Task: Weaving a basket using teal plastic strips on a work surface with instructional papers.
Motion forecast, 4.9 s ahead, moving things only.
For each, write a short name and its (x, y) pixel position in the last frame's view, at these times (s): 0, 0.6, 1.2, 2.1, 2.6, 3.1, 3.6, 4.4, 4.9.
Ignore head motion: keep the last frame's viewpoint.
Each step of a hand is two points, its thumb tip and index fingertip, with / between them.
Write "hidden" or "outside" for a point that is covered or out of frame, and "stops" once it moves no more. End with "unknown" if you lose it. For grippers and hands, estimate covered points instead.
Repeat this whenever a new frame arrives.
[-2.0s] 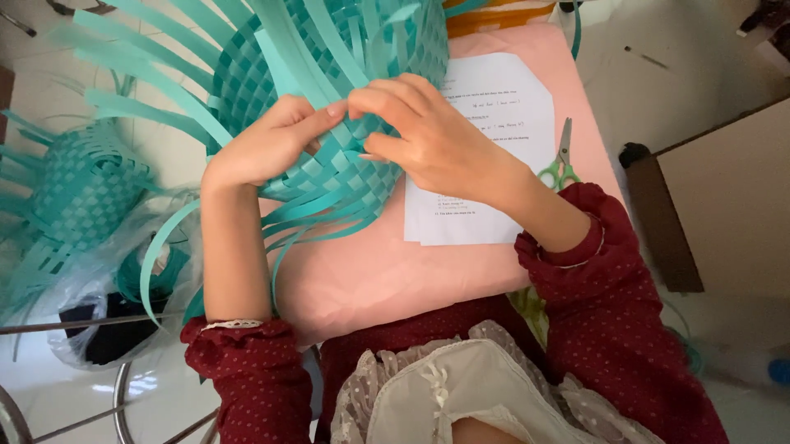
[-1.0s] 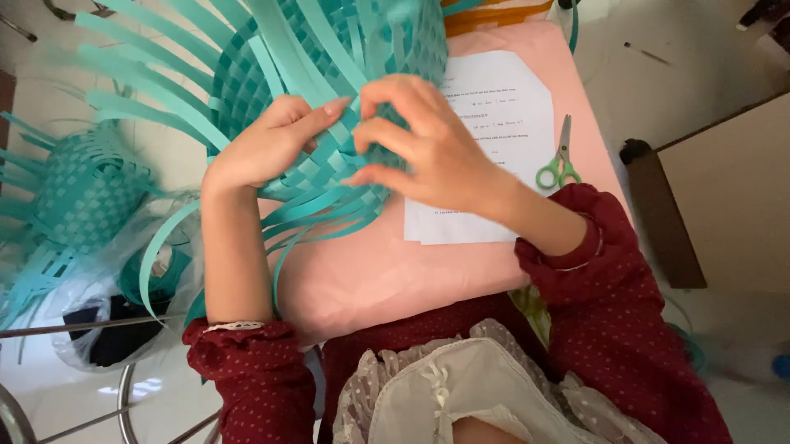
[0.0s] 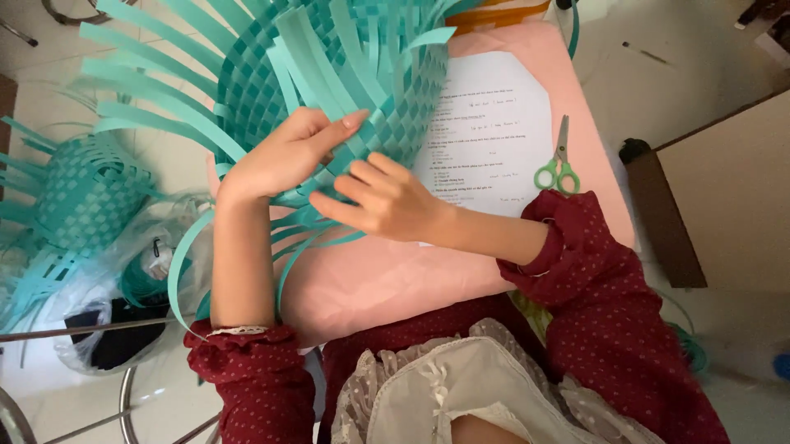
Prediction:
teal woven plastic basket: (331, 89) (333, 88) (320, 100) (304, 118) (307, 115) (302, 114) (308, 123) stops
left hand: (362, 117)/(303, 157) (374, 173)/(354, 169) (335, 191)/(337, 164) (242, 246)/(218, 233) (230, 243)/(220, 248) (198, 247)/(203, 257) (102, 273)/(114, 277) (36, 303)/(60, 308) (82, 285)/(93, 274)
right hand: (322, 206)/(310, 193) (329, 220)/(315, 211) (335, 265)/(330, 248) (447, 78)/(449, 40) (456, 55)/(439, 38) (459, 67)/(440, 63) (473, 86)/(460, 88) (482, 100)/(473, 96) (438, 166)/(432, 143)

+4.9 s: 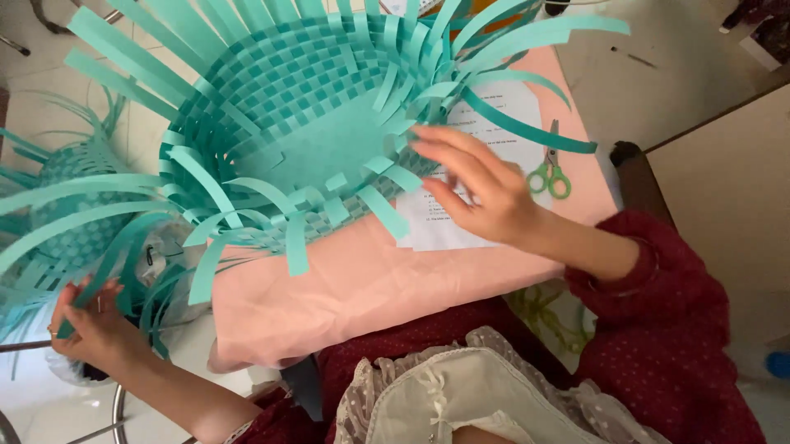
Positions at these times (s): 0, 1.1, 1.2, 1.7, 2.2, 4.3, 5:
teal woven plastic basket: (302, 130) (313, 133) (314, 133) (330, 132) (338, 132) (301, 127) (322, 125)
left hand: (71, 299)/(82, 287) (6, 304)/(51, 304) (5, 306)/(44, 301) (54, 288)/(6, 323) (214, 239)/(186, 230) (76, 220)/(71, 208) (110, 179)/(114, 221)
right hand: (430, 177)/(424, 155) (441, 160)/(395, 176) (442, 162)/(400, 174) (465, 153)/(395, 159) (547, 123)/(528, 107) (386, 207)/(372, 171) (382, 165)/(420, 133)

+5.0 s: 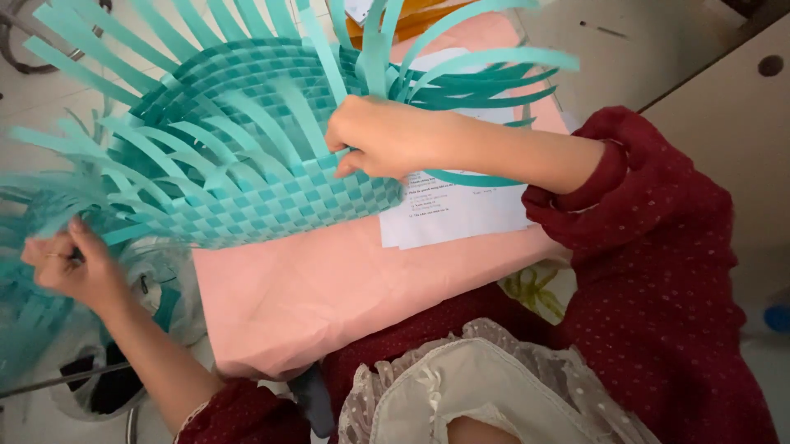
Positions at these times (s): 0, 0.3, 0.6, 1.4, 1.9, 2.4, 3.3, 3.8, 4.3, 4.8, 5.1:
teal woven plastic basket: (265, 146) (266, 146) (266, 144) (253, 151) (252, 151) (258, 149) (285, 156) (300, 148) stops
left hand: (77, 220)/(87, 261) (77, 222)/(89, 265) (71, 239)/(77, 276) (40, 194)/(55, 221) (30, 210)/(47, 237) (31, 203)/(43, 245) (76, 231)/(46, 216) (257, 302)/(232, 283) (218, 258)/(220, 256) (214, 257)/(213, 258) (203, 246)/(200, 252)
right hand: (340, 175)/(368, 141) (344, 178)/(377, 145) (343, 180)/(374, 145) (347, 200)/(324, 215) (357, 193)/(339, 206) (375, 181)/(386, 196) (418, 166)/(423, 159) (438, 121)/(421, 98) (439, 64)/(430, 69) (446, 35)/(441, 46) (441, 34)/(434, 44)

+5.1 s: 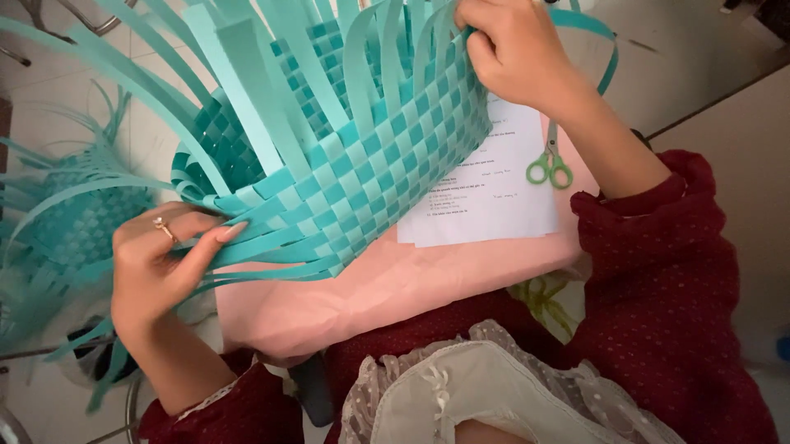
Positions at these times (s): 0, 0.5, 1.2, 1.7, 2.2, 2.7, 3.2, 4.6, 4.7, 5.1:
teal woven plastic basket: (336, 138) (334, 136) (305, 126) (298, 119) (271, 111) (267, 107) stops
left hand: (233, 227)/(229, 232) (237, 206)/(205, 210) (127, 216)/(92, 226) (343, 174)/(293, 128) (256, 171)/(218, 165) (369, 154)/(336, 124) (367, 172)/(356, 177) (360, 171)/(333, 171) (361, 171)/(327, 174) (367, 175)/(340, 166)
right hand: (486, 31)/(478, 42) (492, 30)/(492, 41) (419, 113)/(420, 125) (480, 105)/(447, 86) (505, 88)/(509, 77) (410, 129)/(384, 131) (395, 174)/(375, 160) (361, 186)/(361, 159) (375, 151)/(372, 154) (387, 138)/(396, 155)

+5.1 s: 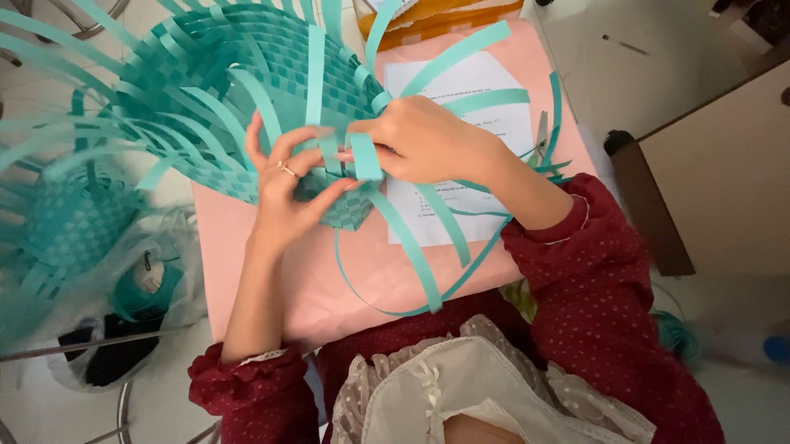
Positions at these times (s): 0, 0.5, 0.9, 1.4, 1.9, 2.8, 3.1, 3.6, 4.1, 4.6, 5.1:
left hand: (357, 176)/(329, 168) (346, 178)/(323, 176) (352, 175)/(331, 176) (342, 170)/(334, 173) (345, 180)/(342, 177) (350, 171)/(334, 163) (348, 178)/(333, 166) (341, 194)/(348, 169) (322, 172)/(328, 175) (312, 156)/(297, 177) (346, 178)/(320, 167)
right hand: (376, 140)/(385, 156) (362, 139)/(382, 155) (344, 151)/(383, 156) (357, 210)/(344, 213) (368, 160)/(363, 176) (336, 170)/(355, 173) (357, 193)/(344, 177) (384, 185)/(344, 176) (355, 135)/(362, 145) (364, 147)/(355, 140) (349, 163)/(364, 147)

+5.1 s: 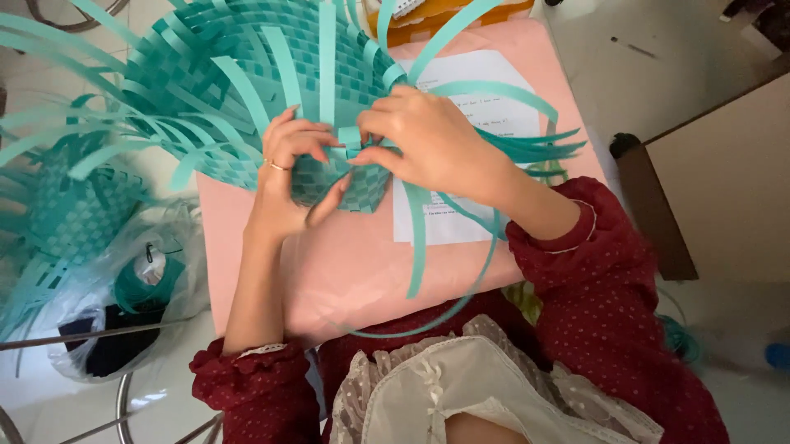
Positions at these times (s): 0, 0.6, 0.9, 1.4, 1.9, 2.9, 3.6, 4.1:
left hand: (353, 175)/(328, 163) (354, 172)/(327, 142) (306, 177)/(311, 107) (344, 136)/(334, 141) (343, 147)/(331, 152) (340, 160)/(338, 163) (342, 164)/(336, 167) (346, 159)/(338, 159)
right hand: (357, 160)/(372, 144) (351, 150)/(375, 138) (352, 142)/(375, 147) (349, 166)/(370, 146) (343, 177)/(356, 154) (346, 163)/(364, 152) (345, 168)/(354, 163) (347, 161)/(358, 169)

